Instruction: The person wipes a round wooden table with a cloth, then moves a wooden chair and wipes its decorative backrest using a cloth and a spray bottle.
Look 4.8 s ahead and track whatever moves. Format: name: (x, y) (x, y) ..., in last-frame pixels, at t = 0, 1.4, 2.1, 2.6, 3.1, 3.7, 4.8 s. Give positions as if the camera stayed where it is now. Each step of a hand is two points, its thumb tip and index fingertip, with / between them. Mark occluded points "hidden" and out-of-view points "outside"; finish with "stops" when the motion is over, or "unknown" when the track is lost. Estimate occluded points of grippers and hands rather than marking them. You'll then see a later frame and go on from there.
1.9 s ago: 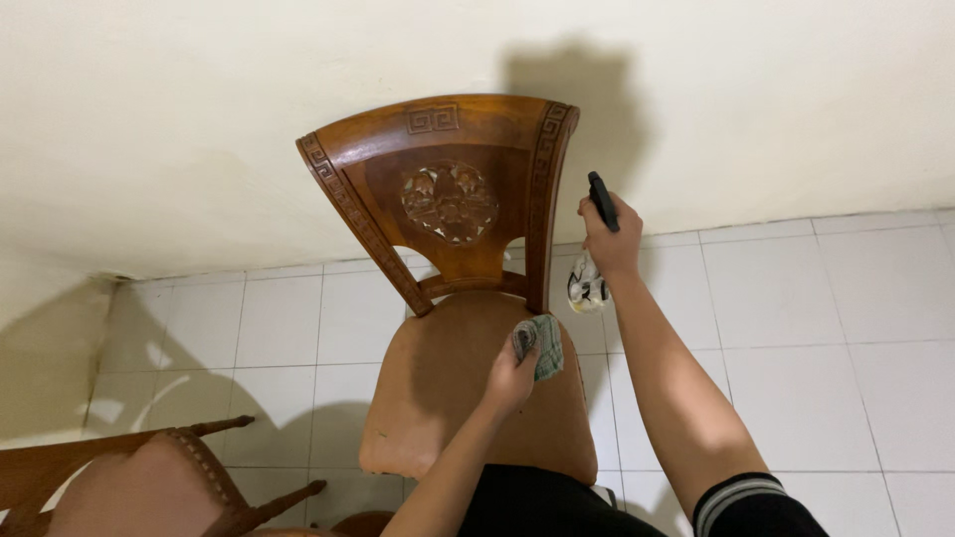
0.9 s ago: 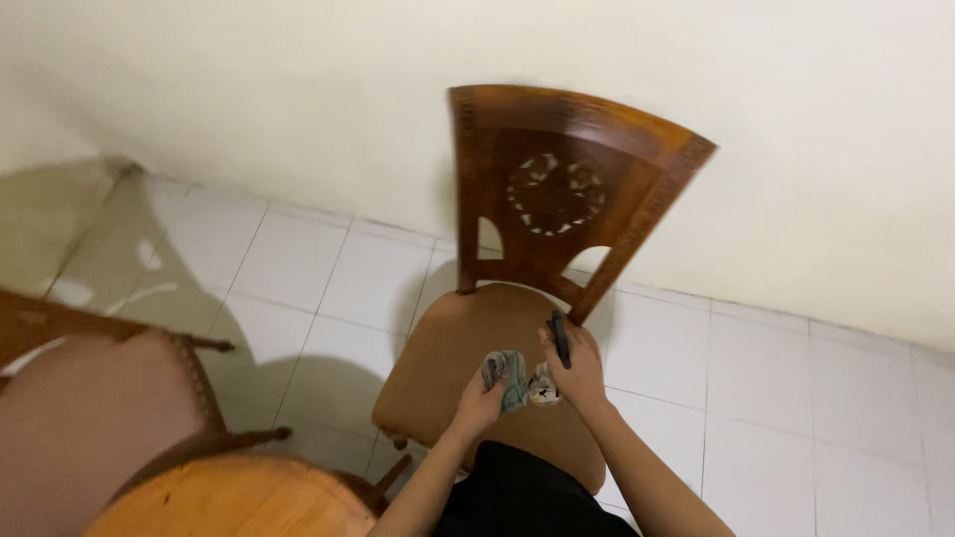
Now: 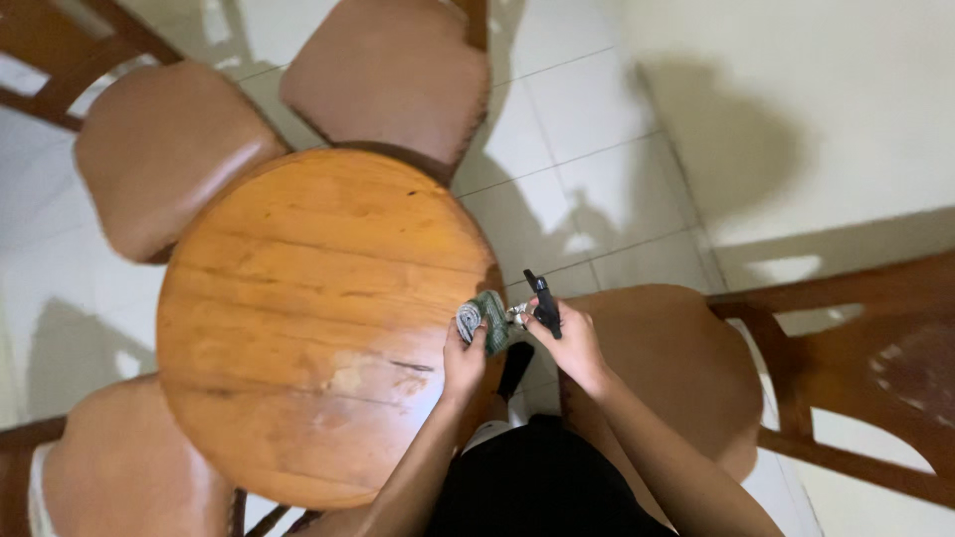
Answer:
green checked cloth: (482, 321) (481, 373) (678, 356) (763, 396) (829, 397) outside outside
spray bottle with black nozzle: (533, 310) (462, 274) (462, 274) (462, 274) hidden hidden hidden
left hand: (483, 323)/(478, 314) (474, 366)/(471, 358) (664, 329)/(670, 330) (751, 388)/(769, 355) (803, 382)/(830, 367) outside outside
right hand: (526, 319)/(534, 306) (515, 353)/(518, 328) (715, 362)/(713, 347) (772, 415)/(807, 410) (842, 420)/(874, 417) outside outside

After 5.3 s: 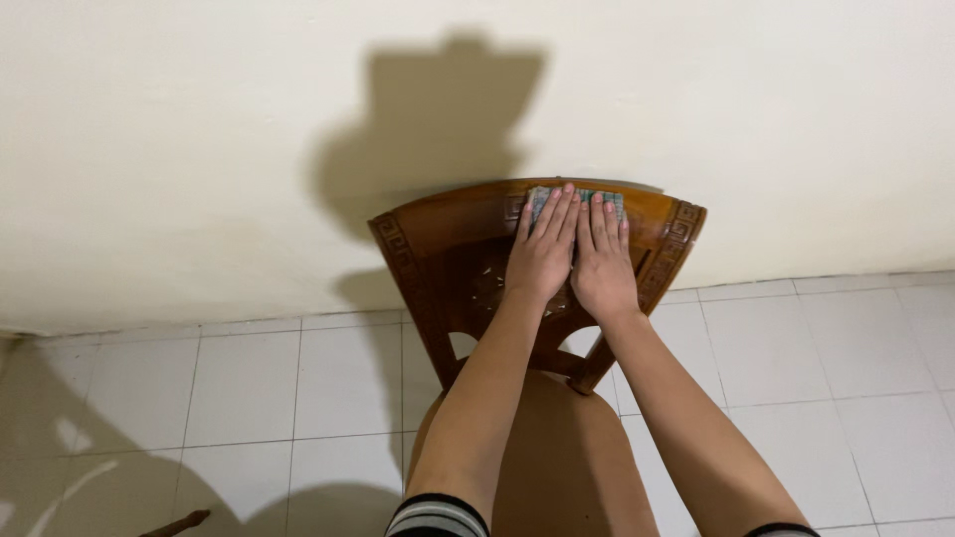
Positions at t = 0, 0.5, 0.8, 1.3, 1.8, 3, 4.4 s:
green checked cloth: (576, 206) (478, 191) (422, 200) (363, 221) (401, 202) (664, 232) (544, 305)
left hand: (570, 234)/(576, 196) (485, 217)/(478, 182) (434, 228)/(418, 191) (381, 249)/(361, 211) (416, 231)/(400, 194) (659, 262)/(672, 219) (547, 334)/(548, 310)
right hand: (583, 244)/(586, 203) (499, 227)/(490, 187) (450, 235)/(430, 193) (399, 252)/(369, 210) (440, 247)/(413, 197) (668, 270)/(683, 229) (553, 337)/(555, 314)

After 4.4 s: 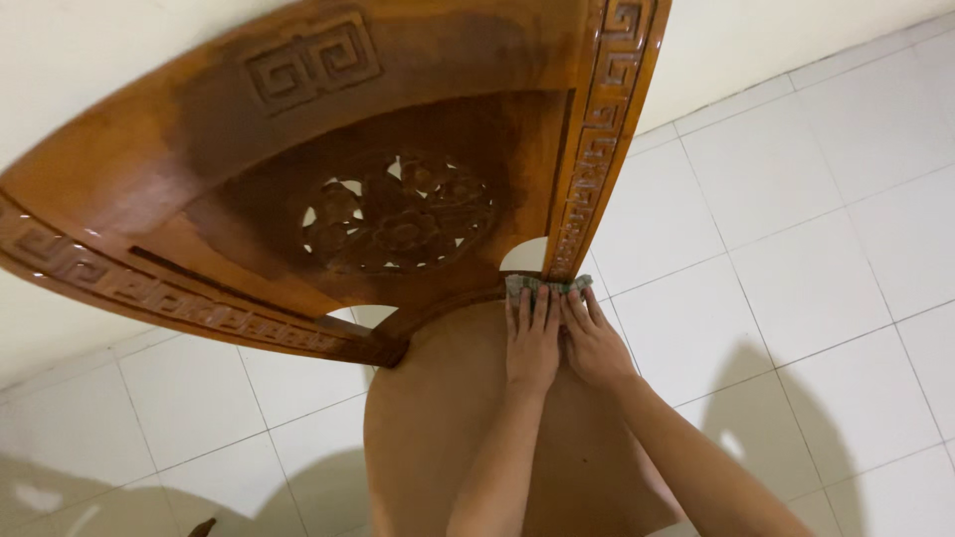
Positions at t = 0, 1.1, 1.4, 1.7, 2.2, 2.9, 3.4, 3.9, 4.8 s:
green checked cloth: (548, 288) (548, 294) (589, 283) (681, 276) (710, 227) (670, 196) (670, 178) (619, 296) (558, 351)
left hand: (557, 327)/(555, 293) (545, 303)/(548, 307) (585, 295)/(589, 299) (680, 297)/(674, 298) (729, 233)/(703, 253) (646, 312)/(650, 256) (660, 273)/(655, 191) (596, 372)/(599, 326) (566, 393)/(554, 362)
right hand: (567, 332)/(565, 299) (581, 302)/(571, 299) (626, 299)/(622, 299) (725, 306)/(719, 307) (756, 249)/(738, 249) (677, 223)/(679, 181) (641, 215)/(681, 142) (595, 327)/(636, 258) (534, 365)/(538, 334)

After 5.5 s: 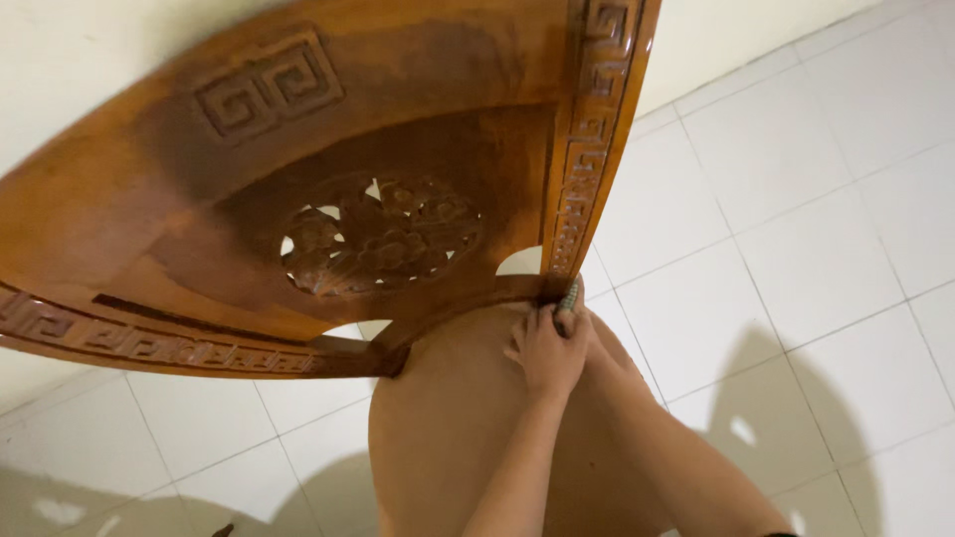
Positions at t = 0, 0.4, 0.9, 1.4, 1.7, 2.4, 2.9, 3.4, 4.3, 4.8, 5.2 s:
green checked cloth: (569, 303) (611, 262) (675, 146) (687, 125) (617, 252) (601, 238) (374, 264) (308, 280) (442, 289) (621, 240) (649, 267)
left hand: (586, 316)/(558, 309) (649, 324)/(597, 279) (744, 245)/(655, 171) (718, 211)/(640, 156) (621, 331)/(577, 279) (686, 379)/(640, 247) (442, 356)/(367, 264) (373, 382)/(243, 317) (526, 388)/(443, 306) (674, 408)/(628, 274) (692, 406)/(659, 293)
right hand: (550, 304)/(547, 291) (609, 270)/(608, 225) (627, 184)/(689, 93) (619, 161)/(730, 53) (565, 286)/(664, 189) (514, 299)/(538, 210) (371, 318)/(382, 224) (320, 347)/(308, 263) (438, 349)/(419, 273) (642, 288)/(620, 216) (699, 343)/(686, 260)

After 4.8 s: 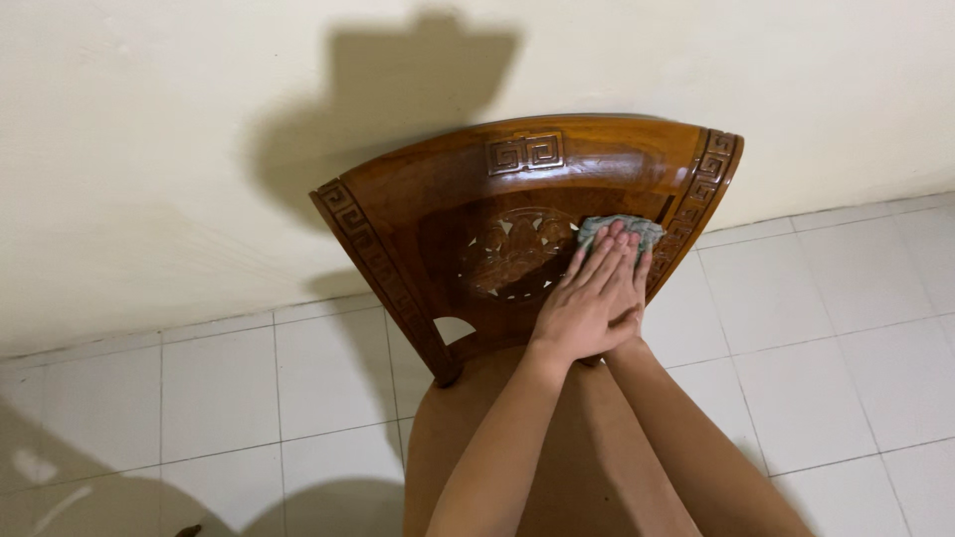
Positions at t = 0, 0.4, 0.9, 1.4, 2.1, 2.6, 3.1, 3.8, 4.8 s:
green checked cloth: (619, 239) (631, 258) (563, 253) (531, 230) (483, 251) (469, 284) (577, 254) (544, 278) (509, 286)
left hand: (636, 315)/(622, 244) (645, 330)/(635, 265) (559, 299)/(554, 253) (523, 283)/(507, 237) (502, 309)/(471, 267) (505, 327)/(458, 296) (587, 312)/(569, 266) (559, 331)/(540, 283) (537, 323)/(491, 295)
right hand: (626, 278)/(619, 232) (653, 307)/(650, 262) (567, 271)/(559, 239) (514, 263)/(517, 233) (474, 288)/(472, 255) (456, 318)/(444, 289) (541, 278)/(556, 244) (526, 300)/(533, 271) (523, 323)/(502, 304)

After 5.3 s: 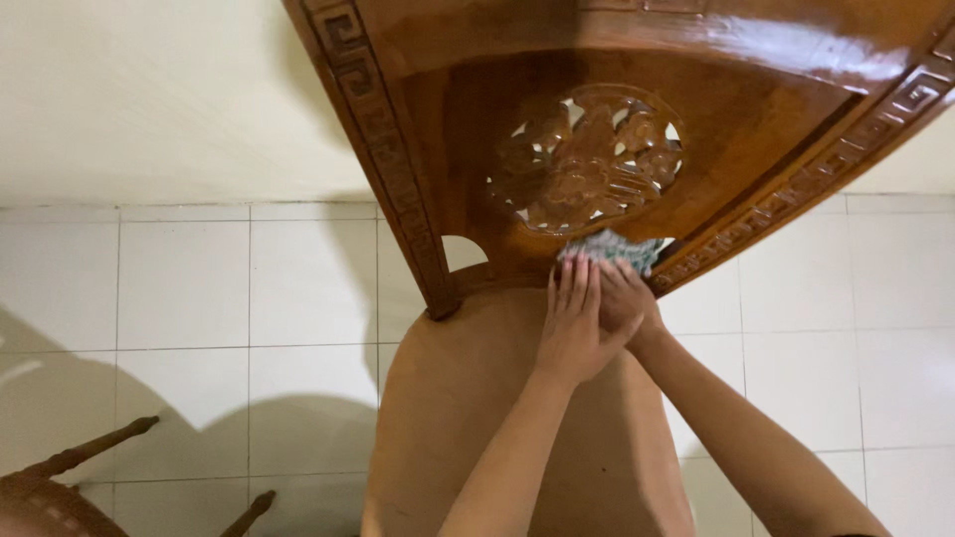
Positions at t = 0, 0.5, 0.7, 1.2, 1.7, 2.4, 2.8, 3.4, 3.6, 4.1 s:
green checked cloth: (610, 255) (640, 223) (691, 206) (646, 428) outside (426, 436) (309, 188) (263, 85) (261, 75) (328, 165)
left hand: (636, 321)/(588, 262) (681, 309)/(652, 219) (686, 283)/(651, 202) (637, 438)/(625, 405) outside (387, 469)/(351, 416) (265, 164)/(275, 79) (315, 121)/(299, 41) (311, 109)/(288, 28) (361, 205)/(356, 151)
right hand: (587, 309)/(576, 272) (597, 259)/(623, 203) (665, 249)/(713, 177) (639, 504)/(687, 411) outside (477, 427)/(494, 394) (370, 241)/(354, 245) (311, 196)/(327, 105) (312, 199)/(324, 109) (336, 270)/(369, 201)

